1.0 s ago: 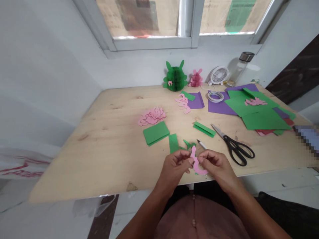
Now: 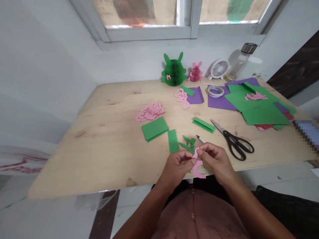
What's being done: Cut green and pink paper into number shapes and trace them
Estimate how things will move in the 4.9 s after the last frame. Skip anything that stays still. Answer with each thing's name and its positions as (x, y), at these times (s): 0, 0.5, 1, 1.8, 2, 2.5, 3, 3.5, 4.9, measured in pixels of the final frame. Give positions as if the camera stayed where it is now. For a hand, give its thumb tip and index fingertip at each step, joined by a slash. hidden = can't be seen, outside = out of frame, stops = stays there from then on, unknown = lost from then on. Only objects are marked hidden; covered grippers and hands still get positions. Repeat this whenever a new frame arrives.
pink and green paper number cutout: (196, 165) (192, 151) (193, 151) (192, 149) (191, 150) (186, 147) stops
left hand: (200, 160)/(197, 164) (188, 156)/(191, 160) (188, 154)/(191, 153) (191, 156)/(194, 161) (191, 152)/(192, 158) (191, 153)/(191, 157) (190, 151)/(190, 155) (190, 149)/(189, 153) (191, 148)/(190, 151)
right hand: (196, 150)/(198, 155) (204, 148)/(202, 156) (199, 146)/(199, 160) (199, 152)/(199, 164) (198, 156)/(199, 168) (197, 157)/(197, 167) (197, 159)/(197, 168) (197, 160)/(196, 166) (199, 157)/(199, 165)

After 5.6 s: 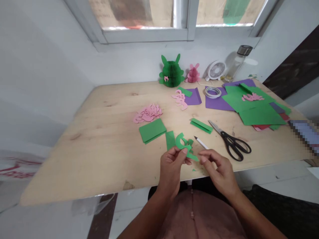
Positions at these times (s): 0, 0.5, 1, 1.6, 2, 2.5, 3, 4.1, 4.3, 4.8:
pink and green paper number cutout: (186, 148) (181, 144) (182, 144) (183, 145) (183, 144) (184, 146) (184, 148) (184, 152) (184, 153) (183, 156)
left hand: (189, 149)/(188, 152) (185, 145)/(183, 149) (186, 144)/(185, 148) (187, 145)/(186, 148) (187, 145)/(186, 148) (182, 143)/(181, 148) (178, 140)/(179, 144) (184, 150)/(183, 139) (183, 149)/(183, 141) (183, 152)/(183, 152)
right hand: (204, 156)/(201, 154) (222, 147)/(218, 144) (194, 155)/(192, 158) (195, 155)/(194, 160) (196, 155)/(194, 161) (197, 156)/(196, 163) (197, 157)/(196, 164) (196, 160)/(196, 166) (196, 160)/(196, 166) (194, 161)/(194, 167)

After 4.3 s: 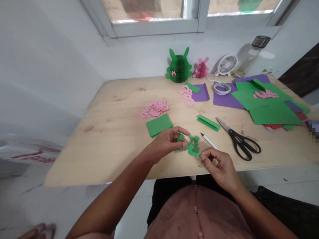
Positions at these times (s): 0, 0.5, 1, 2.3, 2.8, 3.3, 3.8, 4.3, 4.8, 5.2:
pink and green paper number cutout: (190, 149) (190, 151) (189, 153) (191, 155) (190, 146) (188, 145) (188, 143) (187, 141) stops
black-handled scissors: (238, 138) (238, 138) (238, 138) (238, 138) (238, 138) (237, 139) (245, 134) (226, 154) (215, 157) (209, 157)
left hand: (190, 145)/(191, 137) (190, 148)/(190, 148) (188, 149)/(185, 151) (188, 154)/(192, 160) (190, 150)/(191, 155) (191, 138)/(190, 141) (189, 135)/(188, 137) (187, 134)/(187, 136) stops
right hand: (202, 156)/(202, 163) (200, 157)/(200, 163) (199, 158)/(199, 164) (198, 159)/(198, 164) (208, 150)/(206, 150) (241, 147)/(241, 136) (248, 143)/(248, 133) (227, 169)/(218, 151) (226, 181)/(207, 153) (209, 169)/(205, 149)

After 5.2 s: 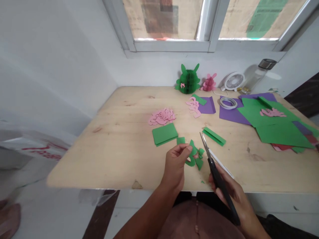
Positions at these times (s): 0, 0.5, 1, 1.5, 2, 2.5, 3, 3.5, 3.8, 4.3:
pink and green paper number cutout: (192, 153) (192, 154) (192, 157) (193, 158) (194, 159) (196, 160) stops
black-handled scissors: (215, 173) (212, 176) (207, 177) (207, 176) (208, 176) (209, 176) stops
left hand: (193, 147)/(192, 148) (193, 147)/(192, 149) (192, 149)/(193, 151) (194, 151)/(194, 154) (195, 152)/(194, 153) stops
right hand: (214, 187)/(210, 164) (209, 188)/(207, 165) (208, 192)/(206, 167) (209, 191)/(206, 166) unknown

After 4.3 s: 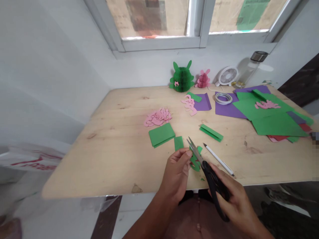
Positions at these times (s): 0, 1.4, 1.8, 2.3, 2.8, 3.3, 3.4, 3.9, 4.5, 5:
black-handled scissors: (209, 174) (219, 173) (218, 181) (215, 182) (214, 182) (214, 183) (214, 183) (214, 184) (214, 181) (214, 181)
left hand: (194, 152)/(191, 152) (194, 151)/(192, 154) (193, 153)/(192, 156) (196, 152)/(196, 156) stops
right hand: (213, 189)/(210, 165) (218, 187)/(214, 165) (223, 200)/(208, 174) (214, 198)/(206, 177) stops

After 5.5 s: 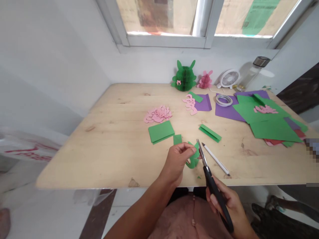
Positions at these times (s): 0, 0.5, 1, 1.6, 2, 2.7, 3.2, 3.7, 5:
pink and green paper number cutout: (193, 155) (194, 156) (197, 158) (202, 165) (202, 167) (192, 154) (194, 156) (197, 156) (195, 162)
black-handled scissors: (211, 179) (212, 179) (217, 171) (214, 154) (214, 155) (218, 176) (211, 178) (211, 179) (214, 180)
left hand: (196, 149)/(196, 153) (198, 148)/(196, 152) (199, 151)/(198, 155) (206, 160)/(205, 164) (205, 159)/(204, 161) (192, 143)/(190, 146) (193, 147)/(192, 150) (195, 148)/(194, 150) (196, 149)/(193, 150)
right hand: (208, 195)/(203, 175) (210, 194)/(205, 175) (212, 185)/(210, 165) (204, 166)/(210, 144) (204, 168)/(209, 146) (212, 192)/(212, 166) (208, 190)/(210, 167) (210, 191)/(210, 168) (211, 190)/(213, 169)

